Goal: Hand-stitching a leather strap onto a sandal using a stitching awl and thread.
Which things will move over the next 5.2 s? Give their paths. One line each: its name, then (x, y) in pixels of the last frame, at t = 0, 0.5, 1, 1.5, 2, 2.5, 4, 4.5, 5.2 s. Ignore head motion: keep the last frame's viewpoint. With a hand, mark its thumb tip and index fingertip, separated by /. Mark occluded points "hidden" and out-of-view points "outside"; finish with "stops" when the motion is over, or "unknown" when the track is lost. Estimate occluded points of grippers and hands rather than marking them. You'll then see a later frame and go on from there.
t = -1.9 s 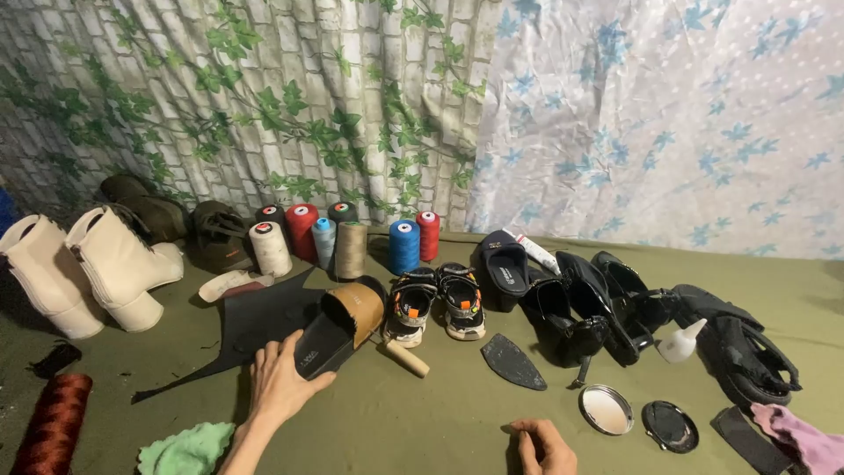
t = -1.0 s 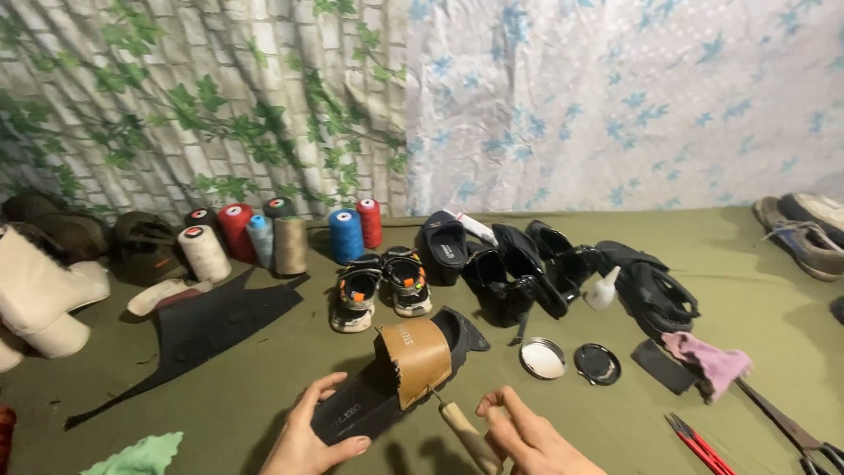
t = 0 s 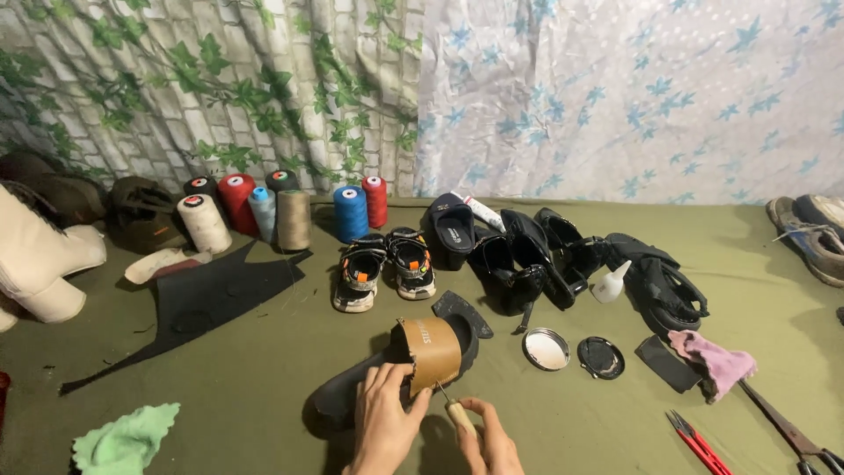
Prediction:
black slide sandal with tan strap: (400, 371) (408, 375) (425, 368) (437, 377) (435, 378) (417, 370) (435, 349) stops
wooden-handled stitching awl: (456, 413) (475, 421) (498, 421) (500, 418) (502, 415) (478, 396) (493, 403) stops
left hand: (425, 390)/(414, 375) (418, 405)/(428, 375) (418, 383)/(421, 384) (445, 384)/(442, 379) (438, 360)/(444, 367) (411, 348)/(439, 350) (441, 376)/(463, 355) (455, 390)/(456, 375) (435, 376)/(437, 375)
right hand: (460, 417)/(455, 412) (478, 439)/(476, 419) (483, 427)/(487, 435) (492, 418)/(491, 427) (502, 418)/(487, 432) (479, 400)/(457, 408) (492, 408)/(470, 412) stops

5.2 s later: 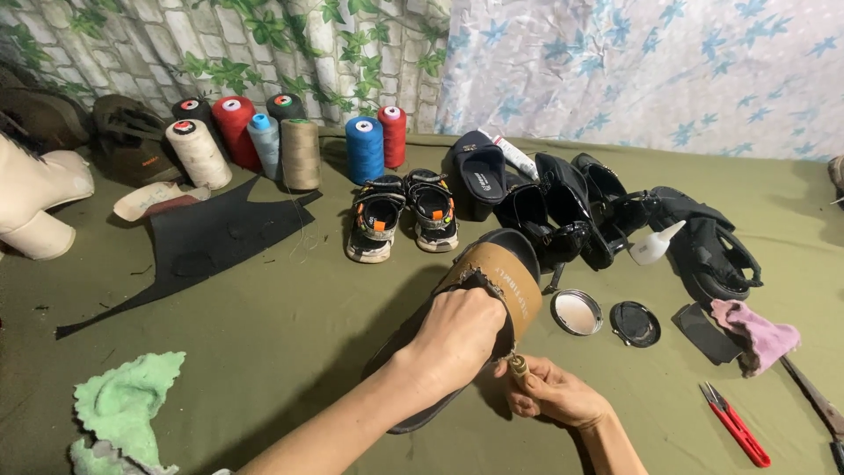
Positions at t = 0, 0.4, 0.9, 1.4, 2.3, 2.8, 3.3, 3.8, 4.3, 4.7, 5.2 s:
black slide sandal with tan strap: (468, 317) (448, 322) (427, 341) (423, 346) (424, 348) (423, 346) (413, 352) (434, 373) stops
wooden-handled stitching awl: (517, 364) (508, 363) (498, 362) (497, 364) (499, 365) (497, 362) (490, 365) (504, 372) (511, 375) stops
left hand: (464, 339)/(470, 340) (452, 321)/(443, 327) (443, 331)/(426, 327) (435, 341)/(418, 339) (435, 342)/(411, 337) (437, 340)/(412, 333) (435, 335)/(416, 335) (447, 335)/(438, 345) (455, 333)/(450, 339) (454, 335)/(449, 344) (451, 344)/(441, 348)
right hand: (523, 376)/(498, 378) (514, 372)/(486, 376) (501, 365)/(480, 383) (500, 365)/(481, 387) (501, 365)/(481, 387) (500, 367)/(484, 388) (478, 375)/(482, 386) (486, 385)/(506, 398) (492, 386)/(517, 397) stops

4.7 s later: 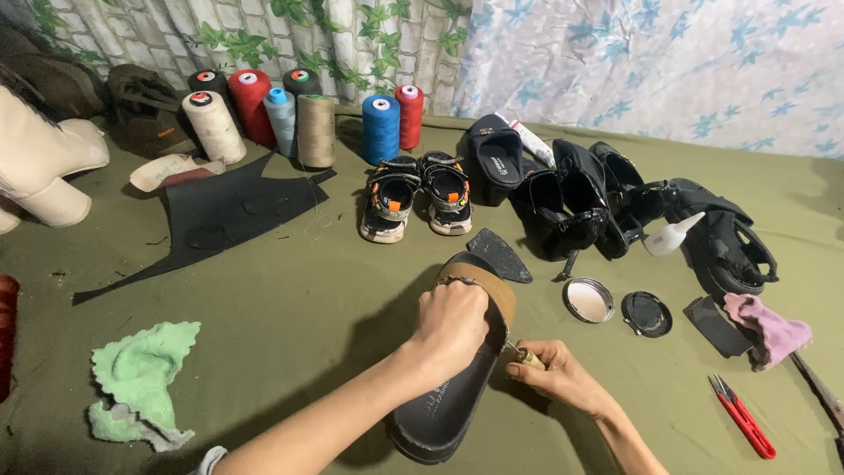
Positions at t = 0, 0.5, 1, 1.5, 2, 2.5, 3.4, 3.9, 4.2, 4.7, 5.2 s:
black slide sandal with tan strap: (455, 354) (456, 353) (449, 345) (444, 323) (446, 321) (448, 316) (446, 322) (446, 324) stops
wooden-handled stitching awl: (526, 356) (526, 355) (524, 353) (516, 346) (515, 343) (517, 344) (513, 357) stops
left hand: (470, 316)/(465, 324) (467, 325)/(458, 328) (470, 326)/(444, 325) (462, 317)/(449, 322) (459, 316)/(447, 314) (457, 315)/(453, 326) (442, 326)/(448, 334) (406, 336)/(427, 338) (442, 315)/(447, 319) (444, 323)/(441, 333) (457, 321)/(451, 327)
right hand: (507, 368)/(529, 380) (508, 367)/(531, 378) (506, 361)/(524, 377) (501, 351)/(528, 366) (501, 347)/(526, 366) (503, 346)/(518, 369) (509, 365)/(505, 319) (509, 364)/(505, 318) (510, 363)/(504, 320) (510, 364)/(503, 325) (510, 364)/(504, 318)

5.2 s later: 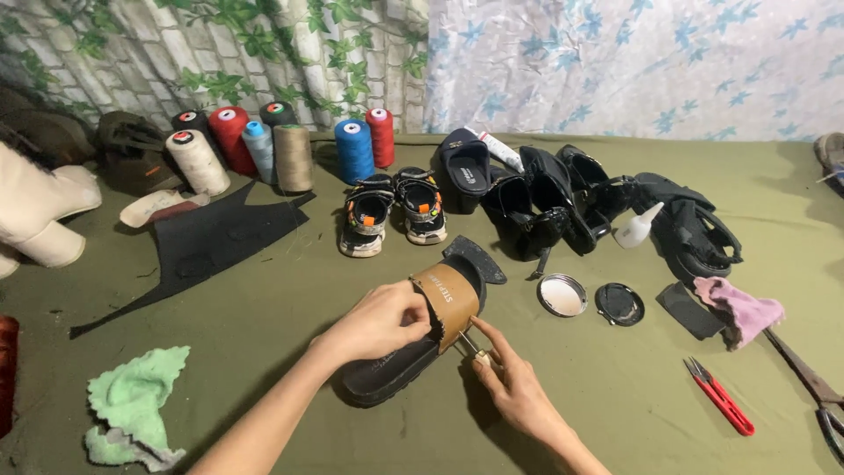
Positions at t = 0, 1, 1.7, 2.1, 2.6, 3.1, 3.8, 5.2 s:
black slide sandal with tan strap: (419, 329) (420, 322) (421, 323) (420, 324) (422, 327) (422, 327) (422, 326) (405, 319)
wooden-handled stitching awl: (481, 358) (482, 360) (483, 359) (484, 362) (486, 371) (487, 372) (492, 374) (495, 377)
left hand: (424, 324)/(420, 330) (452, 334)/(436, 347) (449, 332)/(436, 352) (449, 333)/(433, 354) (450, 334)/(433, 357) (450, 334)/(433, 357) (452, 337)/(434, 358) (429, 328)/(401, 342)
right hand: (477, 360)/(471, 318) (478, 366)/(467, 329) (487, 361)/(467, 331) (488, 366)/(468, 333) (491, 364)/(472, 377) (491, 367)/(476, 387) (495, 371)/(483, 392) (492, 385)/(492, 385)

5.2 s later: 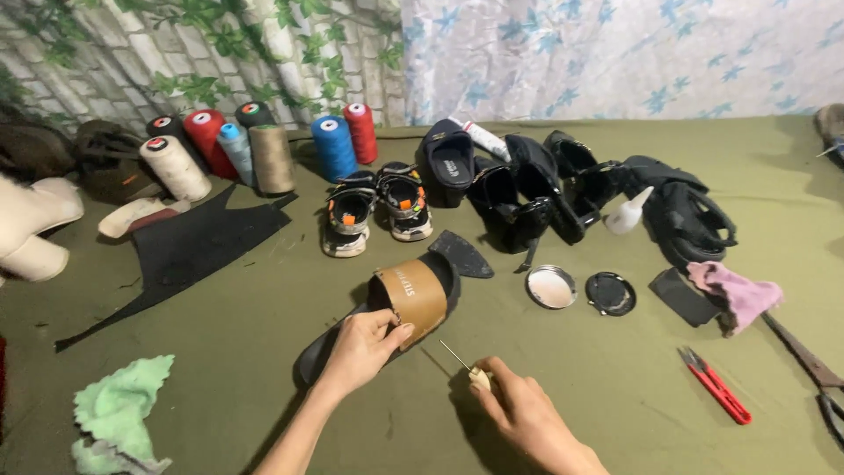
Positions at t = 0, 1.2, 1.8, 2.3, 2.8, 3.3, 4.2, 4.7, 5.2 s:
black slide sandal with tan strap: (385, 321) (387, 335) (388, 335) (388, 333) (387, 330) (375, 288) (384, 266) stops
wooden-handled stitching awl: (477, 376) (466, 394) (465, 395) (465, 393) (463, 383) (450, 314) (451, 277) stops
left hand: (410, 329)/(381, 344) (404, 367)/(395, 363) (389, 334)/(388, 337) (391, 329)/(393, 331) (408, 335)/(380, 351) (384, 267)/(390, 271) (388, 248)/(385, 265) (388, 249)/(383, 266) (391, 252)/(380, 272)
right hand: (474, 384)/(475, 384) (462, 398)/(460, 393) (461, 401)/(455, 393) (459, 397)/(455, 393) (460, 389)/(454, 383) (451, 323)/(448, 310) (454, 287)/(451, 273) stops

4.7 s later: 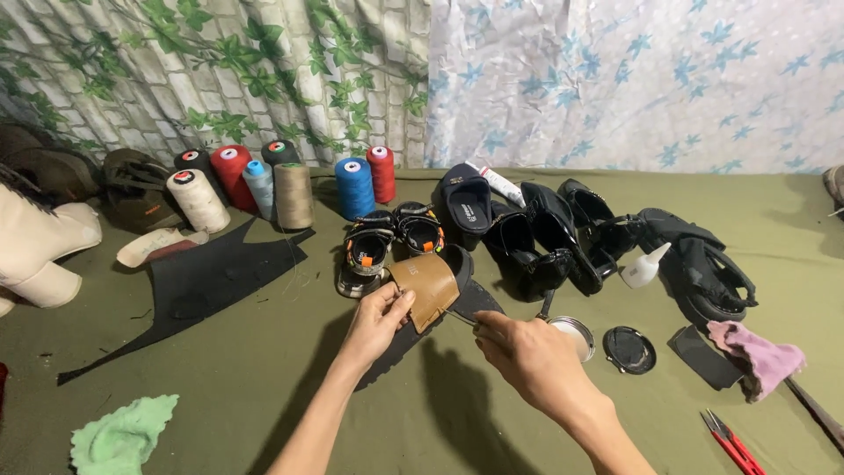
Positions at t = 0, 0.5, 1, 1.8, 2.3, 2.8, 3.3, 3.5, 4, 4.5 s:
black slide sandal with tan strap: (409, 311) (410, 312) (411, 317) (412, 333) (414, 335) (419, 336) (411, 321) (407, 318) (403, 311) (403, 310)
wooden-handled stitching awl: (476, 326) (476, 328) (474, 336) (469, 345) (467, 344) (465, 343) (455, 327) (454, 324) (449, 316) (437, 317)
left hand: (411, 294)/(406, 311) (415, 297)/(403, 317) (416, 299)/(408, 318) (419, 308)/(394, 323) (420, 311)/(395, 327) (426, 318)/(400, 333) (427, 306)/(407, 320) (425, 308)/(406, 319) (417, 297)/(399, 307) (417, 296)/(399, 307)
right hand: (482, 340)/(477, 321) (479, 343)/(477, 324) (480, 351)/(479, 334) (479, 356)/(490, 355) (472, 350)/(495, 368) (483, 353)/(490, 367) (476, 338)/(481, 348) (472, 332)/(481, 344) (454, 325)/(471, 332) (468, 326)/(459, 335)

